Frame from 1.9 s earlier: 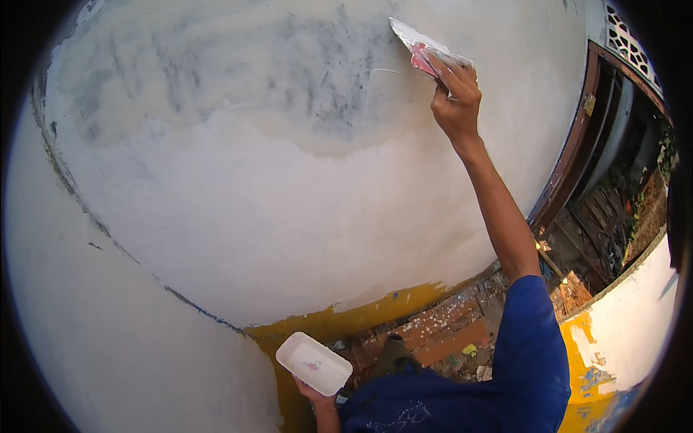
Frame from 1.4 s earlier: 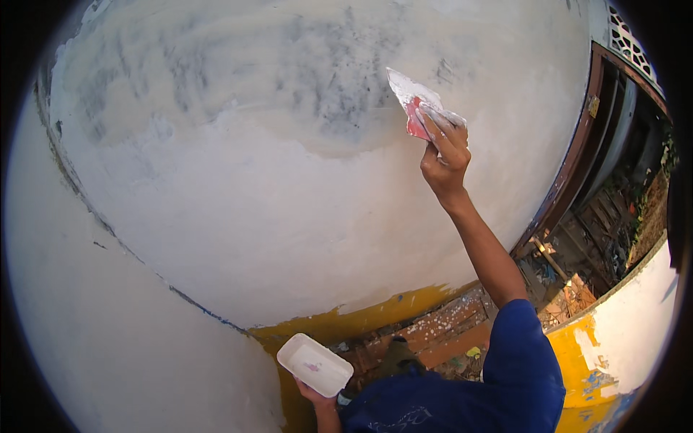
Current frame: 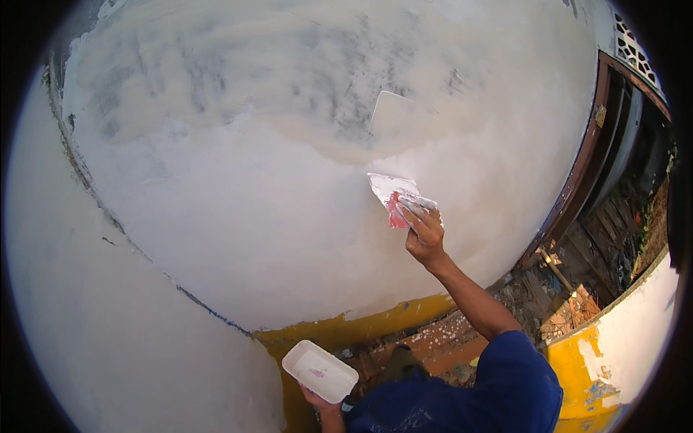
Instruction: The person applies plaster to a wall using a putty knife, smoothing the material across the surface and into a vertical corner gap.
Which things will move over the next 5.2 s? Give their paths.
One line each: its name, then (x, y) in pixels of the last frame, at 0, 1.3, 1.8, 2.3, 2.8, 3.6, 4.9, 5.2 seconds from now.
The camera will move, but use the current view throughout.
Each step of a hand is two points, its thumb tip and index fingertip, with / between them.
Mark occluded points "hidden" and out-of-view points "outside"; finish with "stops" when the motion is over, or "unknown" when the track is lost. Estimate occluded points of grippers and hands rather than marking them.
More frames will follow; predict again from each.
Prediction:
red putty knife: (401, 199) (444, 60) (391, 188) (361, 216) outside (260, 10) outside outside
white plastic tray: (321, 371) (317, 370) (317, 371) (316, 375) (317, 374) (308, 370) (312, 358) (315, 348)
left hand: (298, 379)/(308, 359) (295, 379)/(305, 361) (296, 379)/(306, 360) (297, 385)/(306, 364) (296, 386)/(307, 365) (290, 383)/(301, 363) (291, 372)/(301, 350) (293, 364)/(301, 341)
right hand: (413, 215)/(397, 195) (451, 102)/(437, 70) (405, 215)/(386, 193) (376, 237)/(364, 213) outside (283, 28)/(249, 14) outside outside

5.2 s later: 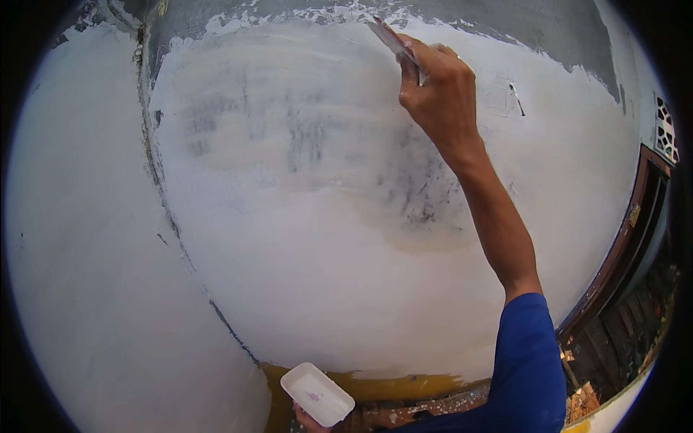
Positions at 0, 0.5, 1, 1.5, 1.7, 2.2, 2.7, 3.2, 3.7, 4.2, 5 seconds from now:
red putty knife: (403, 50) (326, 91) (302, 121) (318, 76) (284, 95) (341, 87) (255, 123) (328, 152) (271, 145) (318, 194) (393, 63)
white plastic tray: (317, 394) (296, 398) (306, 417) (297, 415) (302, 411) (307, 412) (309, 412) (306, 416) (311, 416) (308, 418) (305, 421)
left hand: (292, 401)/(306, 384) (273, 405)/(284, 387) (284, 416)/(298, 401) (281, 415)/(293, 401) (289, 417)/(297, 403) (282, 415)/(297, 401) (286, 415)/(301, 400) (283, 418)/(299, 403) (287, 419)/(303, 403) (285, 420)/(301, 405) (282, 426)/(298, 409)
right hand: (400, 69)/(391, 51) (337, 110)/(320, 90) (321, 135)/(300, 114) (324, 100)/(310, 74) (294, 109)/(281, 89) (341, 109)/(325, 88) (269, 141)/(256, 124) (347, 163)/(321, 135) (283, 166)/(260, 143) (340, 207)/(308, 183) (384, 86)/(370, 55)

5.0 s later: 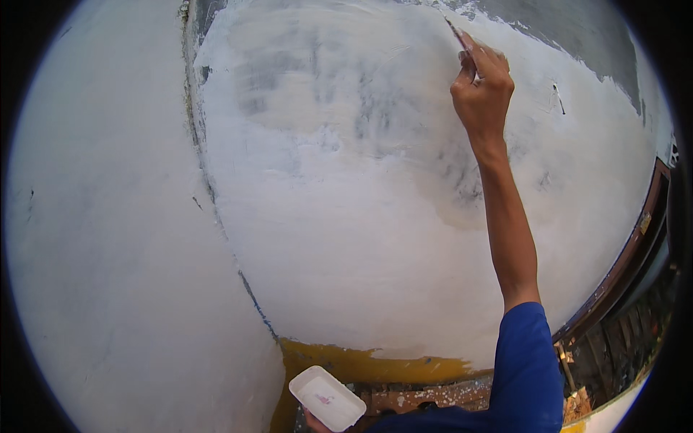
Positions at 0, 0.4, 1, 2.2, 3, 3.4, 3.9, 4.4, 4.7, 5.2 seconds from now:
red putty knife: (468, 49) (336, 154) (470, 76) (362, 119) (329, 151) (386, 53) (420, 117) (523, 61) (373, 187) (365, 214)
right hand: (457, 68)/(449, 38) (353, 173)/(325, 151) (460, 109)/(453, 71) (365, 154)/(341, 122) (351, 166)/(324, 139) (392, 80)/(373, 50) (410, 159)/(392, 124) (520, 79)/(511, 47) (383, 211)/(360, 184) (380, 233)/(350, 211)

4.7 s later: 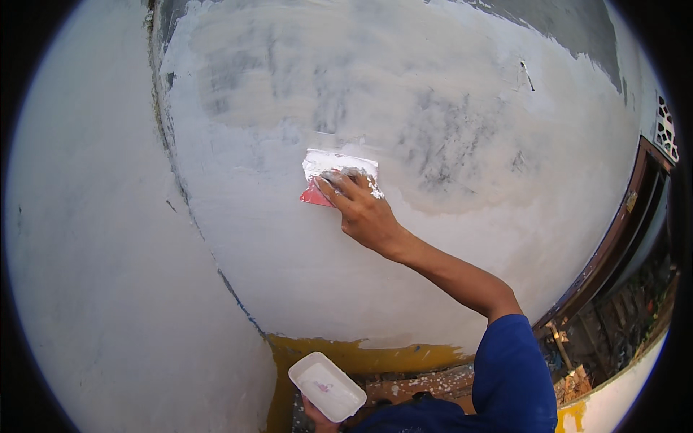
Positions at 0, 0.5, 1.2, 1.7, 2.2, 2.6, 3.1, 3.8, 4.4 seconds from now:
red putty knife: (339, 178) (334, 205) (324, 159) (308, 174) (411, 33) (320, 139) (352, 139) (366, 51) (321, 144)
right hand: (352, 201)/(325, 175) (350, 223)/(318, 203) (340, 183)/(313, 155) (325, 190)/(293, 169) (413, 62)/(396, 27) (329, 176)/(293, 147) (364, 175)/(333, 140) (360, 95)/(343, 59) (321, 180)/(299, 154)

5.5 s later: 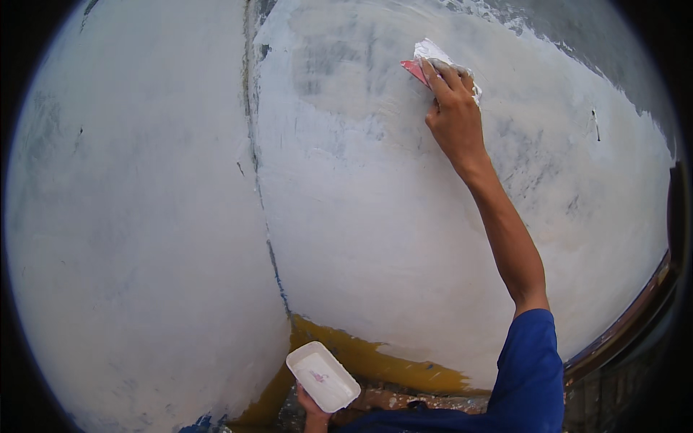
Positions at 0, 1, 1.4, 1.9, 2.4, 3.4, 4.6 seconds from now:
red putty knife: (437, 69) (384, 135) (401, 142) (358, 126) (379, 169) (389, 155) (392, 187)
right hand: (435, 104)/(420, 69) (385, 175)/(360, 144) (402, 180)/(380, 147) (370, 153)/(334, 134) (392, 194)/(356, 181) (400, 190)/(368, 167) (407, 211)/(381, 185)

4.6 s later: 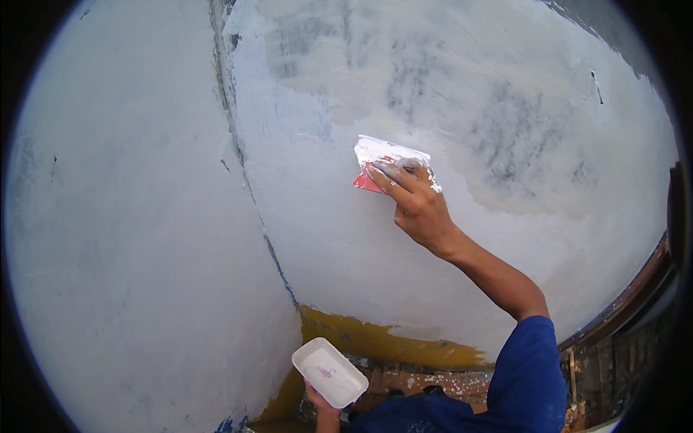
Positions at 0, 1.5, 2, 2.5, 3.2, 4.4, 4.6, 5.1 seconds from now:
red putty knife: (391, 166) (386, 183) (400, 135) (407, 112) (369, 174) (346, 73) (354, 83) (358, 109)
right hand: (409, 189)/(378, 165) (396, 209)/(371, 182) (397, 172)/(381, 136) (405, 152)/(378, 117) (380, 196)/(349, 173) (358, 109)/(320, 84) (358, 117)/(327, 93) (368, 147)/(331, 125)

